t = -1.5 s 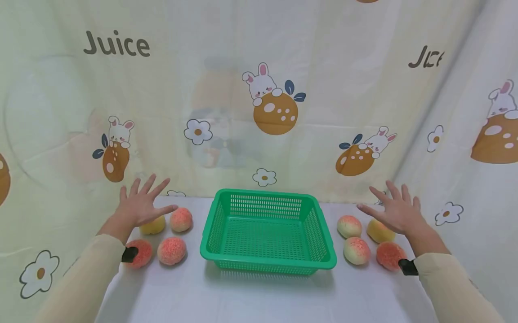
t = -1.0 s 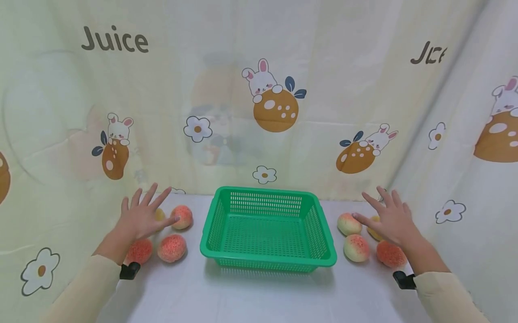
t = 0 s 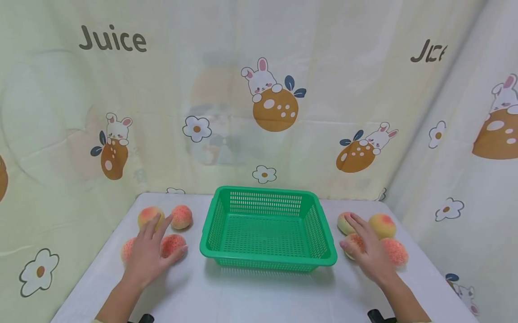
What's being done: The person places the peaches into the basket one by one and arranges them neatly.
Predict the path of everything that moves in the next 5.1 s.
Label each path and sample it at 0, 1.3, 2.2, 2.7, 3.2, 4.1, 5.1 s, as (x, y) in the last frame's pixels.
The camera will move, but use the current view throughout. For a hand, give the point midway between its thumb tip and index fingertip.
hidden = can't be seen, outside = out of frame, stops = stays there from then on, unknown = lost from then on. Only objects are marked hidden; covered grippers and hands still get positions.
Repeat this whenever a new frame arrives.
pink speckled peach: (172, 248) (172, 248) (175, 247) (175, 247) (175, 247) (174, 244) (174, 235)
left hand: (191, 228) (189, 236) (189, 239) (189, 238) (189, 238) (187, 234) (188, 223)
right hand: (349, 224) (341, 230) (336, 233) stops

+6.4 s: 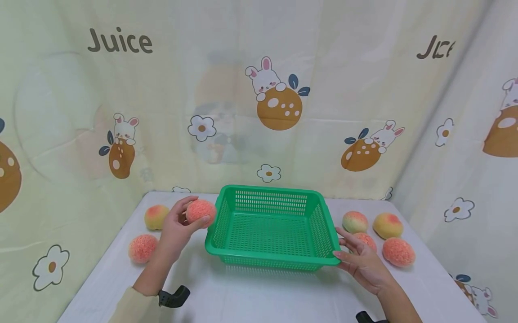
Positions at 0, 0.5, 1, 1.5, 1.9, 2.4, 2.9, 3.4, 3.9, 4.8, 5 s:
pink speckled peach: (201, 214) (215, 208) (228, 204) (240, 199) (249, 196) (260, 194) (269, 192) (278, 194) (290, 195) (298, 208) (299, 211)
left hand: (213, 204) (227, 200) (239, 195) (251, 190) (260, 186) (271, 185) (279, 184) (289, 186) (299, 188) (308, 201) (308, 204)

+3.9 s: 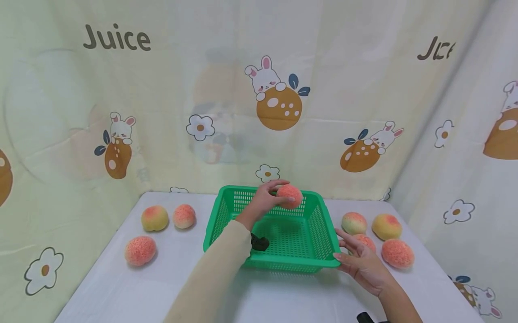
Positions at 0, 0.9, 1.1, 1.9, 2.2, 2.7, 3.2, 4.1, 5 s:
pink speckled peach: (290, 196) (298, 209) (298, 212) (300, 219) stops
left hand: (299, 189) (307, 202) (307, 205) (307, 209) (307, 210) (307, 209) (306, 203) (299, 207) (270, 225)

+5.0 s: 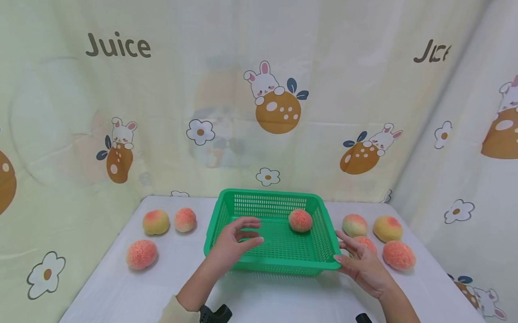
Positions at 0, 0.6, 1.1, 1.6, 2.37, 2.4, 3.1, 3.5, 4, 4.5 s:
left hand: (270, 227) (229, 235) (200, 236) (168, 236) (145, 235) (145, 235) (155, 241) stops

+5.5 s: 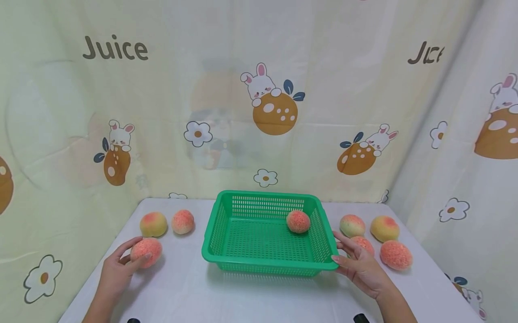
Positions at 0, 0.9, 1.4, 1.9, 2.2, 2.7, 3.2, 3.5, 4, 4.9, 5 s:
pink speckled peach: (146, 253) (158, 247) (164, 241) (173, 234) (179, 229) (189, 225) (199, 221) (204, 218) (213, 214) (232, 208) (235, 208)
left hand: (160, 242) (170, 236) (176, 230) (184, 221) (190, 218) (200, 213) (209, 210) (214, 207) (223, 204) (243, 199) (244, 198)

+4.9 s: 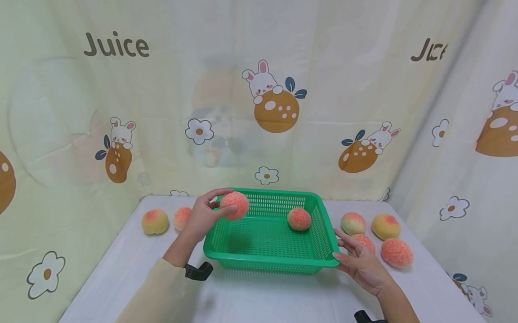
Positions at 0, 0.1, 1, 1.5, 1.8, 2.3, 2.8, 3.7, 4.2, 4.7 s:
pink speckled peach: (234, 205) (236, 206) (253, 201) (260, 199) (265, 200) (267, 205) (266, 207) (265, 215) stops
left hand: (245, 196) (246, 196) (262, 193) (270, 191) (275, 193) (277, 197) (277, 201) (275, 208) stops

